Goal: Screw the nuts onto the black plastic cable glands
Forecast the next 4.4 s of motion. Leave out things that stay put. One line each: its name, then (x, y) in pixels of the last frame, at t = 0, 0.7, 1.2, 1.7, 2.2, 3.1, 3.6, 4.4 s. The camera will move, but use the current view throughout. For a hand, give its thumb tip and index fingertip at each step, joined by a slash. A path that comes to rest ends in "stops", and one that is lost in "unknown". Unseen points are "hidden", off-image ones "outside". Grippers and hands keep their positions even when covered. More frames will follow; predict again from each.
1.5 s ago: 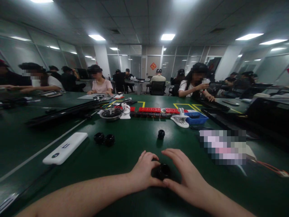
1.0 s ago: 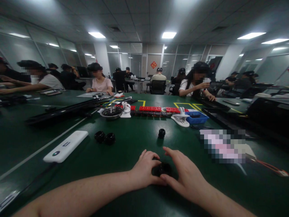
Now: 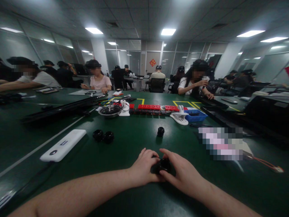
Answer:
right hand: (165, 173)/(159, 151) (163, 175)/(158, 151) (162, 177)/(158, 149) (164, 174)/(160, 149) (164, 171)/(161, 148) (169, 174)/(159, 151) (172, 177)/(159, 153) (162, 172)/(160, 149)

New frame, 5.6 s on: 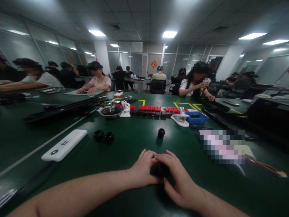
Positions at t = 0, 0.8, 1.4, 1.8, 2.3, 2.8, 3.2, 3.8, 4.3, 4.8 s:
right hand: (167, 177)/(158, 159) (164, 174)/(159, 153) (165, 175)/(158, 157) (164, 174)/(160, 155) (164, 173)/(159, 155) (166, 175)/(157, 157) (161, 175)/(161, 153) (161, 175)/(161, 152) (161, 175)/(162, 150) (162, 172)/(162, 151)

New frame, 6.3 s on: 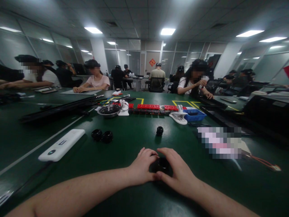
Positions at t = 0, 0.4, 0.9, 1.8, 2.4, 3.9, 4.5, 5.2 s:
right hand: (162, 172)/(157, 153) (162, 173)/(156, 155) (162, 172)/(157, 156) (164, 173)/(155, 157) (161, 170)/(159, 156) (161, 173)/(157, 157) (167, 175)/(156, 159) (165, 174)/(157, 155)

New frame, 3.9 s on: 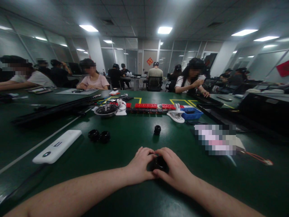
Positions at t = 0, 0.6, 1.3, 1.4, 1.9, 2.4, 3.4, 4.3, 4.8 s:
left hand: (158, 176)/(159, 160) (158, 176)/(159, 160) (159, 176)/(159, 160) (158, 176)/(159, 161) (159, 176)/(159, 161) (160, 177)/(159, 161) (159, 176)/(158, 161) (160, 179)/(159, 164) (158, 183)/(159, 155)
right hand: (158, 171)/(155, 156) (164, 173)/(153, 158) (162, 172)/(154, 153) (158, 170)/(156, 152) (158, 169)/(157, 151) (158, 168)/(158, 147) (156, 168)/(156, 150) (160, 171)/(155, 153) (157, 171)/(156, 149)

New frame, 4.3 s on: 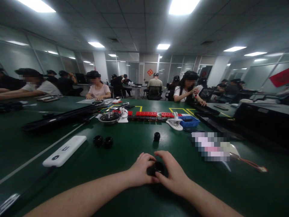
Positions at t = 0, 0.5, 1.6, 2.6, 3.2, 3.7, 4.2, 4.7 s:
left hand: (159, 182)/(158, 168) (157, 186)/(158, 159) (157, 183)/(156, 164) (155, 177)/(155, 164) stops
right hand: (159, 173)/(154, 156) (156, 173)/(155, 153) (154, 174)/(159, 146) (158, 171)/(156, 148) stops

